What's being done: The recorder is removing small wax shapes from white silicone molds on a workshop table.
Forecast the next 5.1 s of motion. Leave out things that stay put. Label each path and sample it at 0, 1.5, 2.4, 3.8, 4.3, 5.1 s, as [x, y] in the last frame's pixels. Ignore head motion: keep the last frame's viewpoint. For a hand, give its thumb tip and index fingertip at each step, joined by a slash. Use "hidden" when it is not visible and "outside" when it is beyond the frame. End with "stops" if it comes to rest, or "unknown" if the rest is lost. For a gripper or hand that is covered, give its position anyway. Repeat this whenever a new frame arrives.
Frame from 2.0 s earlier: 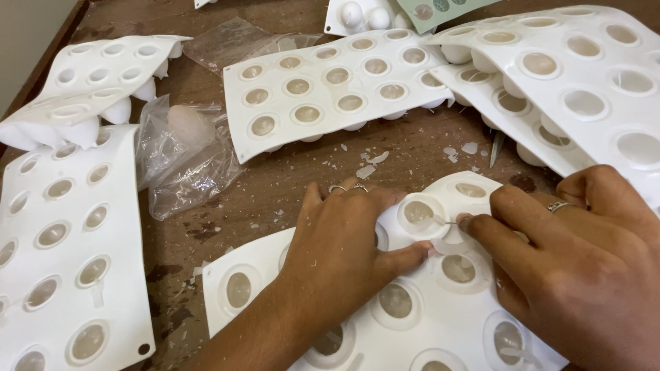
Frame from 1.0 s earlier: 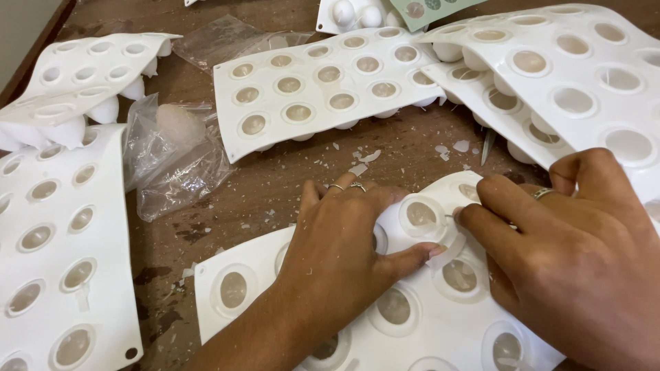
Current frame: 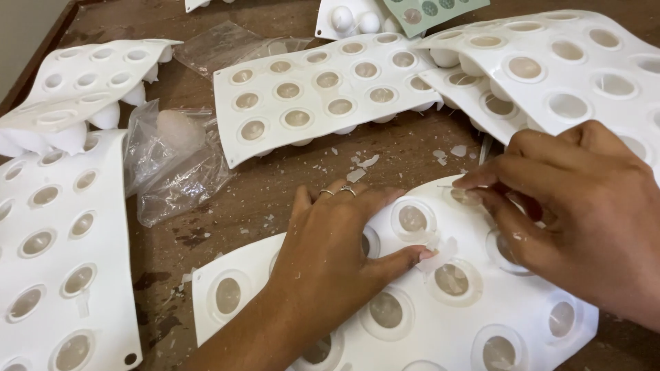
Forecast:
white silicone mold with wax-filled cavities: [384, 299] [408, 285] [399, 287] [377, 319] [396, 316] outside
thin metal pin: [447, 187] hidden [495, 288] hidden hidden hidden
left hand: [422, 257]/[401, 198] [422, 244]/[396, 180] [481, 342]/[445, 218] [192, 369]/[230, 321] outside outside
right hand: [492, 211]/[481, 188] [542, 197]/[519, 191] [530, 295]/[498, 286] [565, 248]/[529, 204] [575, 255]/[546, 231] [594, 228]/[575, 197]

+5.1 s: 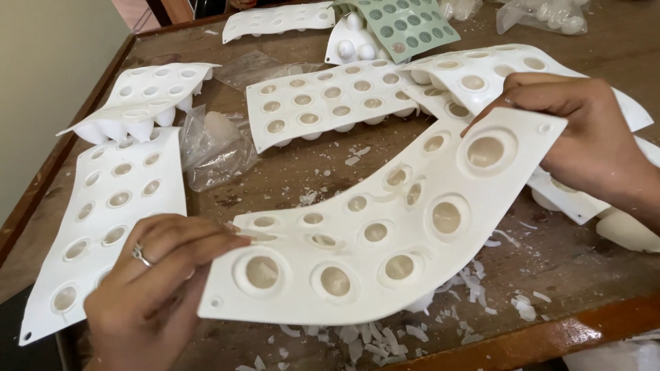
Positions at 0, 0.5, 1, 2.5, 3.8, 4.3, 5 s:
white silicone mold with wax-filled cavities: [375, 233] [348, 163] [324, 138] [348, 137] [349, 159] [359, 196] [361, 211]
thin metal pin: hidden [503, 87] [468, 78] [492, 60] hidden hidden hidden
left hand: [227, 259]/[237, 237] [204, 181]/[218, 186] [192, 144]/[209, 142] [217, 113]/[236, 129] [181, 185]/[206, 172] [214, 264]/[252, 212] [406, 140]/[391, 127]
right hand: [488, 142]/[478, 125] [491, 110]/[489, 129] [463, 100]/[461, 120] [476, 54]/[456, 62] [490, 108]/[474, 106] [550, 249]/[526, 242] [426, 142]/[456, 164]

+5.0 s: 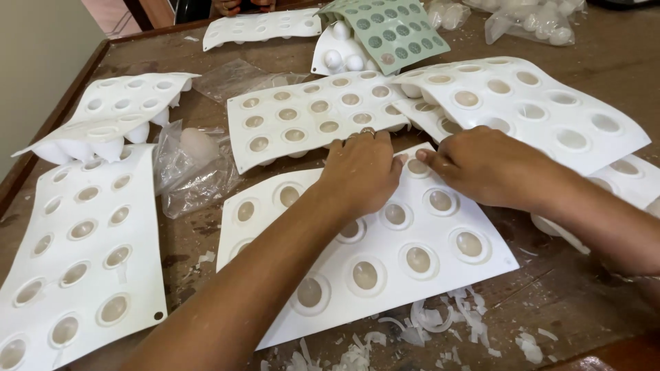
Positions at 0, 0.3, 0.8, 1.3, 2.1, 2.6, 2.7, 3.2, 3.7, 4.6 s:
white silicone mold with wax-filled cavities: [356, 235] [352, 225] [357, 219] [360, 225] [354, 228] [356, 227] [360, 231] [359, 225] [357, 232] [360, 233]
small translucent wax shape: [418, 166] [421, 144] [417, 142] [420, 134] [415, 139] [425, 128] [428, 128] [433, 125] [433, 135] [435, 137]
left hand: [404, 161]/[388, 146] [401, 143]/[380, 146] [407, 130]/[383, 140] [404, 110]/[383, 135] [397, 111]/[381, 141] [399, 110]/[382, 145] [401, 109]/[386, 143] [401, 108]/[381, 147] [400, 111]/[378, 152] [402, 116]/[386, 154]
right hand: [424, 162]/[455, 185] [414, 140]/[422, 138] [424, 129]/[410, 156] [438, 116]/[405, 138] [435, 124]/[409, 142] [441, 110]/[399, 130] [443, 109]/[399, 127] [449, 106]/[401, 126] [446, 121]/[409, 131] [458, 112]/[415, 127]

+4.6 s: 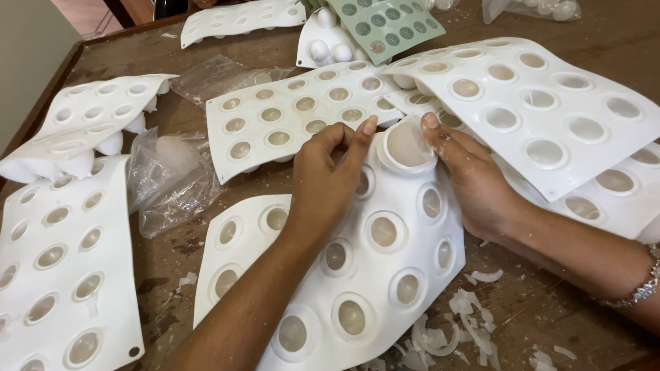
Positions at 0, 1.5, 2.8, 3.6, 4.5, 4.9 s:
white silicone mold with wax-filled cavities: [336, 256] [341, 248] [335, 253] [342, 243] stops
small translucent wax shape: [410, 143] [407, 131] [405, 158] [394, 140] [400, 147] [394, 145]
left hand: [372, 124]/[358, 167] [418, 153]/[413, 107] [410, 183]/[398, 136] [414, 169]/[397, 113] [410, 177]/[402, 118] [405, 173]/[393, 121]
right hand: [433, 115]/[390, 132] [435, 117]/[411, 128] [436, 162]/[424, 132] [424, 133]/[401, 143] [422, 121]/[413, 132] [427, 105]/[403, 135]

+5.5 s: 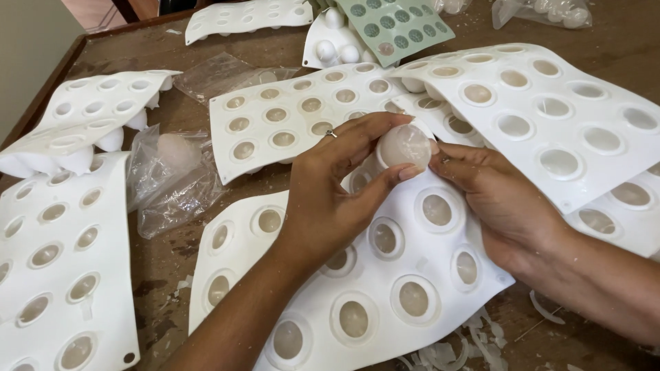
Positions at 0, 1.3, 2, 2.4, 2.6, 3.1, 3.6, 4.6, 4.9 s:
white silicone mold with wax-filled cavities: [340, 258] [336, 250] [324, 261] [350, 283] [356, 284] [353, 288] [344, 291] [338, 290] [343, 291]
small translucent wax shape: [405, 147] [451, 154] [457, 188] hidden hidden hidden hidden hidden hidden
left hand: [411, 173]/[403, 118] [372, 140]/[370, 126] [347, 182]/[319, 180] [399, 205]/[381, 193] [407, 188]/[393, 181] [402, 182]/[386, 174] [396, 181]/[359, 205] [375, 164]/[359, 195] [384, 171]/[360, 199]
right hand: [431, 159]/[403, 161] [449, 179]/[429, 148] [437, 169]/[440, 168] [398, 226]/[385, 180] [410, 232]/[393, 211] [409, 219]/[404, 213] [393, 213]/[389, 198] [395, 231]/[371, 189] [386, 232]/[397, 198]

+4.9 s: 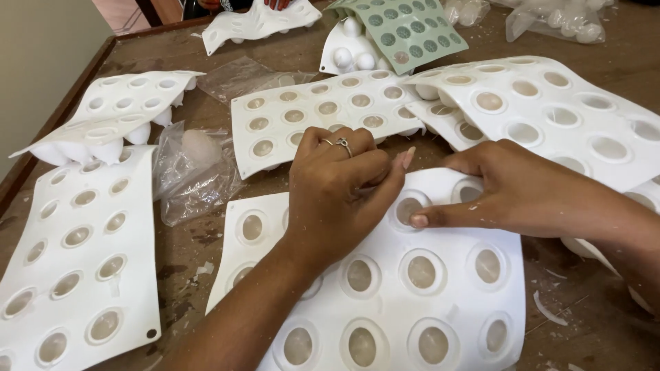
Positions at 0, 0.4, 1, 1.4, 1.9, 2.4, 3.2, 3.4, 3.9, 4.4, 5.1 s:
white silicone mold with wax-filled cavities: [361, 276] [353, 284] [355, 283] [329, 269] [317, 256] [314, 253] [332, 252] [333, 252] [336, 253] [333, 253] [340, 247]
left hand: [405, 164]/[381, 189] [407, 153]/[375, 196] [393, 153]/[388, 177] [382, 186]/[358, 189] [374, 163]/[345, 144] [436, 247]/[400, 147] [454, 256]/[415, 152] [455, 260]/[414, 156] [455, 251]/[398, 145] [450, 227]/[413, 123] [461, 218]/[422, 123]
right hand: [402, 223]/[412, 194] [417, 209]/[404, 203] [434, 214]/[418, 190] [425, 171]/[434, 137] [404, 193]/[403, 189] [421, 185]/[408, 205] [440, 209]/[411, 182] [443, 210]/[415, 183] [442, 218]/[418, 179] [427, 183]/[413, 189] [437, 154]/[423, 167]

